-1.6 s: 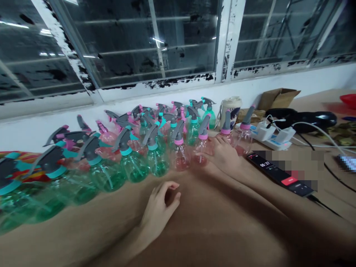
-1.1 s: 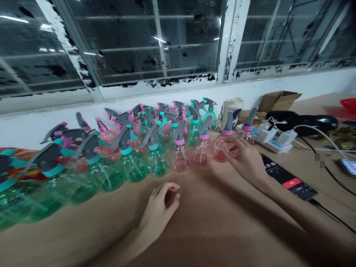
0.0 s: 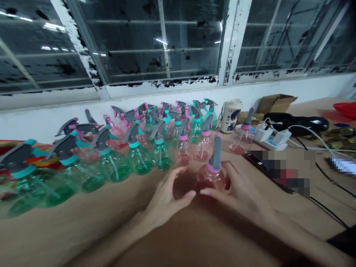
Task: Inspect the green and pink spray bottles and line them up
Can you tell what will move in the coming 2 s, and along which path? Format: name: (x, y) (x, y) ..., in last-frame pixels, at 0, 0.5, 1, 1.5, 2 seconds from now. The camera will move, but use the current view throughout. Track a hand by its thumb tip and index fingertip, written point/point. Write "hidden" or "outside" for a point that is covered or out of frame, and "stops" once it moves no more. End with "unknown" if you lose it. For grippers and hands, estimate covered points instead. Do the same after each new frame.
pink spray bottle with grey trigger: (212, 177) (149, 206) (143, 206) stops
left hand: (190, 192)/(186, 171) (160, 183)/(164, 168) (151, 182)/(157, 183) (156, 186)/(163, 181) (157, 186)/(162, 181)
right hand: (207, 189)/(213, 168) (159, 240)/(157, 190) (183, 197)/(178, 180) (186, 194)/(178, 180) (187, 193)/(180, 179)

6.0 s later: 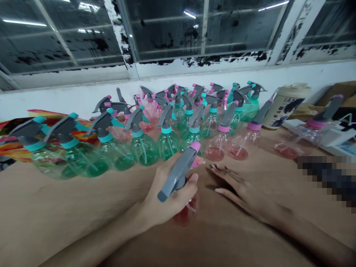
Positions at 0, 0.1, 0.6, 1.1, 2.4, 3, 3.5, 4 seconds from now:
pink spray bottle with grey trigger: (184, 197) (184, 199) (183, 200) (196, 201) (272, 134) stops
pink spray bottle with grey trigger: (301, 138) (301, 138) (301, 138) (301, 138) (301, 138) (295, 132) (338, 143) (220, 191)
left hand: (194, 176)/(197, 173) (193, 177)/(199, 173) (198, 176)/(202, 172) (215, 181)/(204, 155) (218, 196)/(229, 176) (219, 195)/(229, 174) (222, 189)/(227, 174) (251, 194)/(235, 154)

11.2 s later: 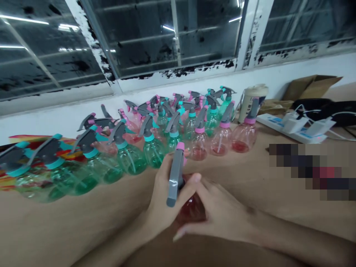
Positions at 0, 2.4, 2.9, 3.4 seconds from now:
green spray bottle with grey trigger: (31, 182) (31, 182) (22, 211) (10, 252)
left hand: (196, 175)/(190, 156) (9, 209)/(4, 209) unknown
right hand: (181, 244)/(178, 189) (165, 230)/(161, 213) outside/(126, 265) (186, 229)/(180, 214)

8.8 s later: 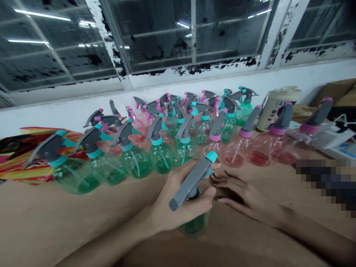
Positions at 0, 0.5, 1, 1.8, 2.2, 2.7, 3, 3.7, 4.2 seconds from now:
left hand: (211, 190)/(217, 173) (212, 189)/(216, 180) (213, 183)/(211, 189) (210, 185)/(210, 169) (213, 185)/(216, 169) (211, 178)/(210, 179) (203, 181)/(209, 180) (207, 181)/(212, 171) (214, 182)/(214, 169)

